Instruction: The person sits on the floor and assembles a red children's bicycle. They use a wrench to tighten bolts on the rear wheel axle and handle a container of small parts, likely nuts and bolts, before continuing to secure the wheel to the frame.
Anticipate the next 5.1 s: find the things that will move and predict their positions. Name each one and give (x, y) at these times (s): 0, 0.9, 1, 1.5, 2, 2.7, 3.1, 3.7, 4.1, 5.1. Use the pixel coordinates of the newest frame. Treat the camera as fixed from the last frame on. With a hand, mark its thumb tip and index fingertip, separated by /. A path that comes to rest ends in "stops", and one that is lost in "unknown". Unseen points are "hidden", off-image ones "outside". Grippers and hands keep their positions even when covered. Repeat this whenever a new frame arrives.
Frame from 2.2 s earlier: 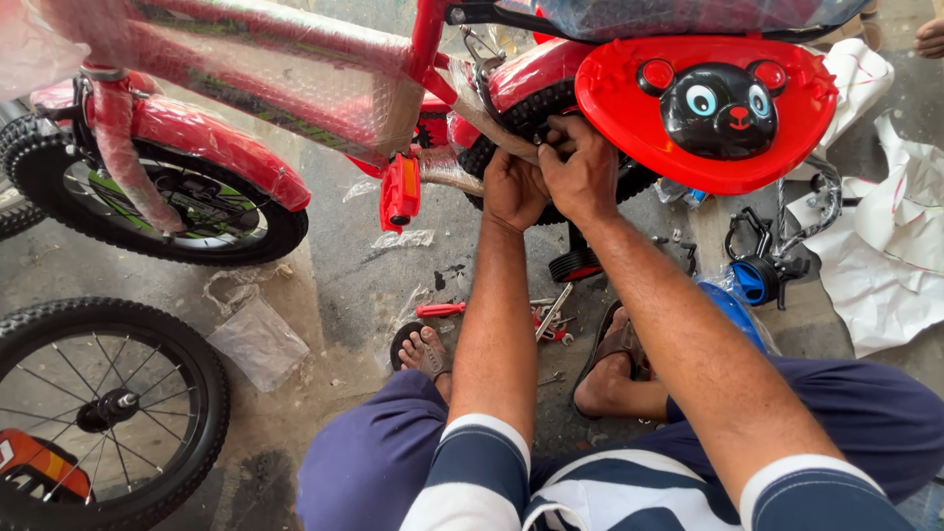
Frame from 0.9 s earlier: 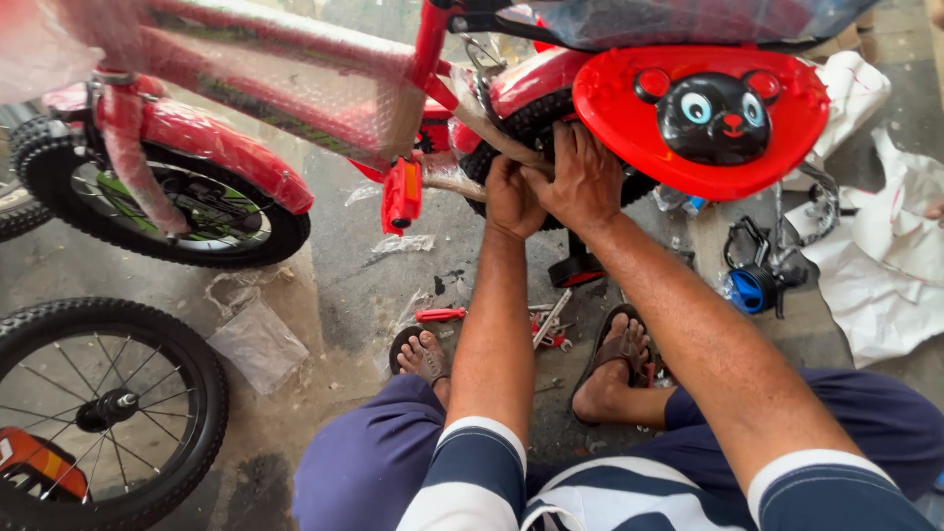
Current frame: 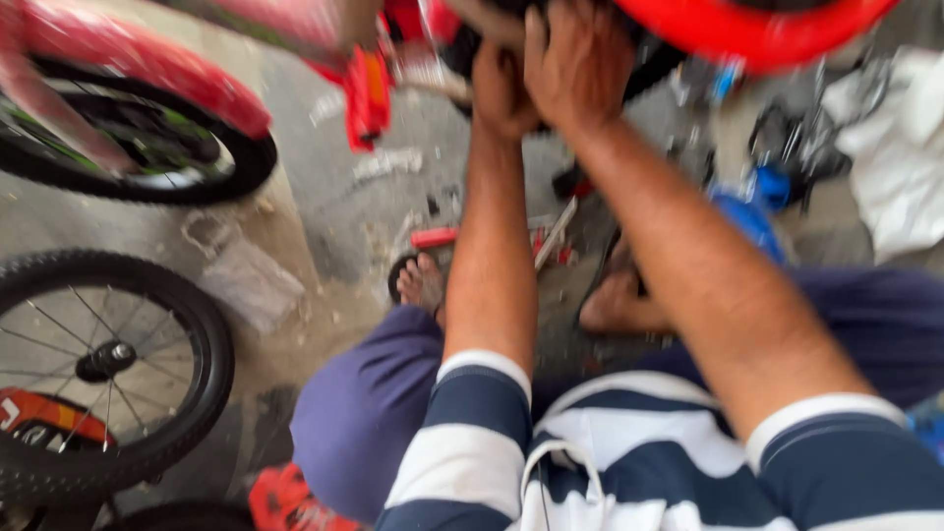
red children's bicycle: (369, 22) (399, 112) (391, 46) outside outside outside outside outside outside outside
small silver wrench: hidden hidden hidden (599, 160) outside outside outside outside (617, 6) (704, 57)
left hand: (506, 24)/(542, 6) (514, 59)/(555, 71) (512, 43)/(555, 55) (529, 17)/outside outside outside outside/(566, 0) outside outside outside
right hand: (532, 9)/(553, 13) (543, 308)/(536, 298) (539, 296)/(533, 283) (604, 168)/(593, 165) outside outside outside outside outside (696, 5)/(699, 9)

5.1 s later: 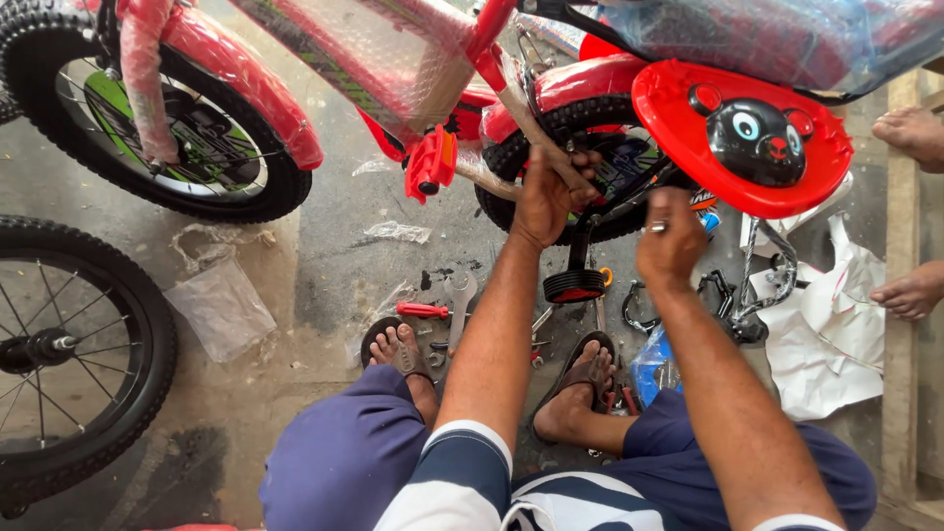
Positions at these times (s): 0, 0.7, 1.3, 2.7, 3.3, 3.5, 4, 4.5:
red children's bicycle: (454, 86) (447, 89) (440, 107) (452, 100) (443, 105) (453, 107) stops
small silver wrench: (658, 226) (627, 220) (608, 241) hidden hidden (581, 207) (580, 193) (578, 172)
left hand: (536, 149)/(578, 153) (565, 164)/(581, 164) (561, 170)/(576, 169) (505, 159)/(565, 155) (529, 166)/(557, 170) (539, 172)/(569, 174) stops
right hand: (655, 191)/(656, 194) (627, 221)/(631, 218) (605, 233)/(606, 229) (567, 161)/(589, 145) (582, 185)/(582, 184) (589, 210)/(585, 204) (583, 199)/(586, 189) (588, 185)/(590, 179)

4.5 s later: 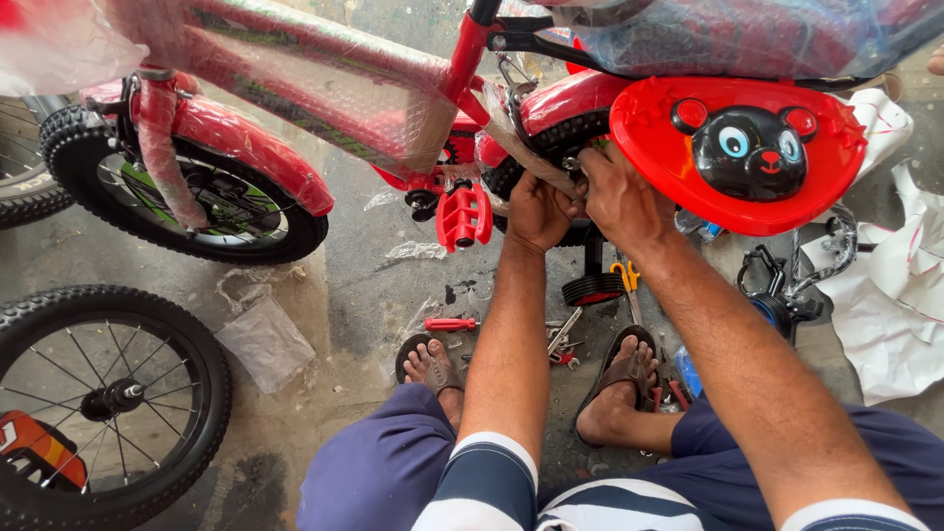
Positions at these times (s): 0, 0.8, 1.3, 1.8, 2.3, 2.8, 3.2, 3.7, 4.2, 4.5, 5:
small silver wrench: (577, 164) (572, 165) (568, 163) (554, 197) (548, 190) (545, 181) (544, 187) (544, 188) (576, 178) (579, 176) (582, 186)
left hand: (541, 162)/(568, 164) (539, 160)/(568, 162) (539, 160)/(568, 160) (537, 166)/(560, 162) (534, 158)/(560, 155) (533, 153)/(558, 149) (534, 153)/(557, 153) (534, 154)/(555, 151) (538, 153)/(561, 161) (539, 156)/(557, 162) (536, 151)/(572, 140)
right hand: (589, 175)/(591, 168) (581, 170)/(585, 167) (578, 168)/(582, 164) (567, 179)/(565, 166) (564, 175)/(561, 160) (570, 168)/(567, 154) (568, 171)/(567, 160) (566, 172)/(564, 160) (580, 172)/(572, 145) (573, 172)/(575, 144) (573, 193)/(581, 170)

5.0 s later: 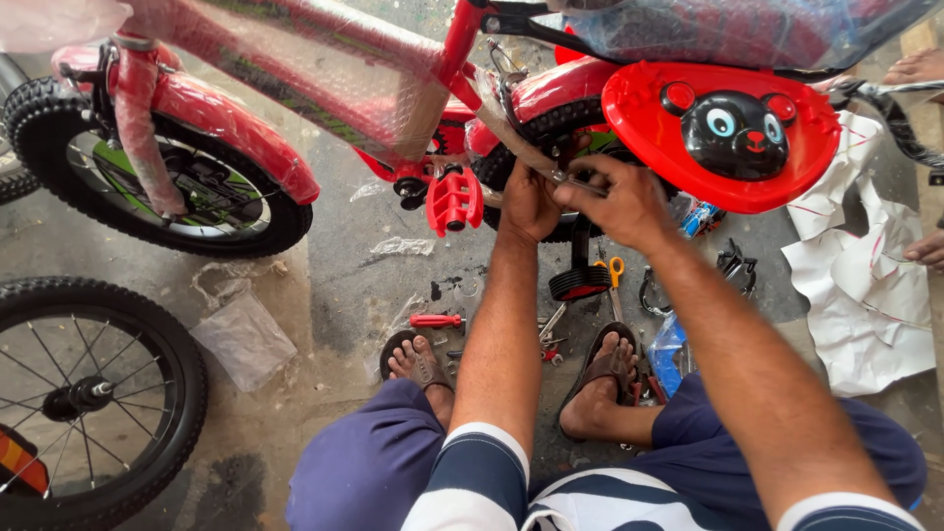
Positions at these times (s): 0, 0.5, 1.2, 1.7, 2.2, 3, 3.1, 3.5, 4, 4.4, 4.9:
small silver wrench: (575, 181) (567, 159) (570, 153) (570, 156) (633, 205) (608, 259) (611, 256) (622, 223) (570, 147) (556, 146) (552, 150)
left hand: (529, 146)/(565, 135) (533, 144)/(560, 151) (534, 144)/(561, 149) (532, 144)/(559, 145) (500, 152)/(546, 150) (531, 138)/(554, 147) (537, 135)/(551, 147) (523, 150)/(553, 139) (523, 148)/(555, 145) (527, 146)/(559, 141) (527, 146)/(553, 159)
right hand: (567, 188)/(574, 166) (589, 160)/(588, 149) (589, 160)/(594, 153) (583, 155)/(583, 145) (634, 193)/(642, 191) (602, 253)/(608, 259) (606, 253)/(611, 258) (608, 228)/(616, 226) (590, 155)/(582, 143) (570, 151)/(579, 150) (562, 150)/(576, 143)

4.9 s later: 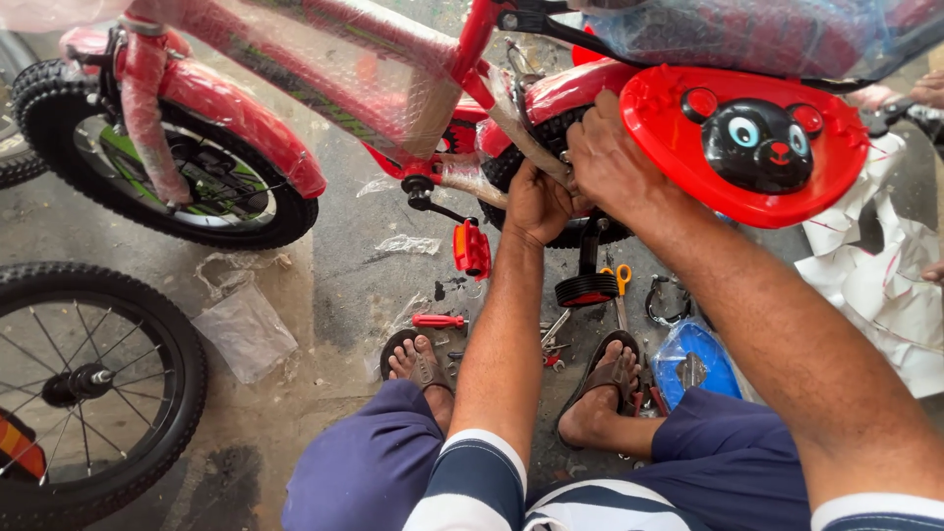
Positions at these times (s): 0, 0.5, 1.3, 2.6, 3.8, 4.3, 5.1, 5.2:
red children's bicycle: (447, 99) (445, 97) (446, 99) (449, 119) (442, 99) (446, 100) (463, 84) (463, 85)
small silver wrench: (569, 156) (573, 155) hidden hidden (617, 199) (607, 201) (592, 203) (596, 204)
left hand: (543, 152)/(569, 165) (546, 151)/(572, 162) (546, 147)/(566, 162) (542, 165)/(567, 172) (532, 153)/(566, 157) (545, 144)/(551, 148) (524, 150)/(532, 166) (524, 151)/(533, 165)
right hand: (580, 156)/(594, 150) (578, 151)/(597, 151) (578, 155)/(594, 152) (564, 167)/(577, 166) (616, 206)/(626, 185) (607, 208)/(604, 197) stops

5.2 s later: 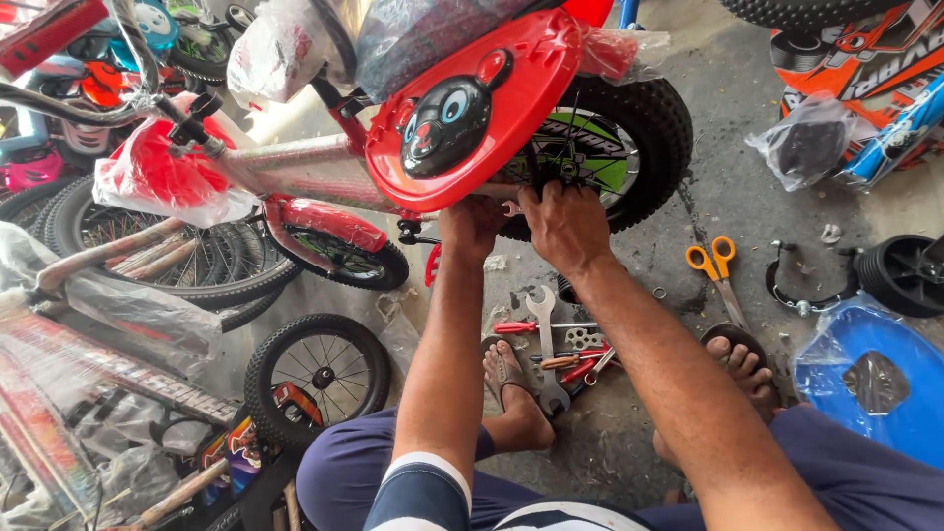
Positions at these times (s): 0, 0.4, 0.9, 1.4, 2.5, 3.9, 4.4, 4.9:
red children's bicycle: (366, 170) (361, 177) (387, 189) (399, 183) (409, 173) hidden (461, 230) (436, 172)
small silver wrench: (518, 208) (514, 215) (495, 217) (474, 220) (446, 201) hidden hidden hidden
left hand: (460, 178)/(484, 182) (463, 190)/(483, 183) (469, 205)/(486, 190) (466, 190)/(480, 175) (482, 181)/(491, 187) unknown
right hand: (537, 205)/(532, 192) (533, 210)/(526, 198) (526, 220)/(516, 196) (472, 229)/(482, 213) (458, 209)/(453, 198) (603, 440)/(606, 429) (582, 423)/(592, 403) (609, 367)/(615, 358)

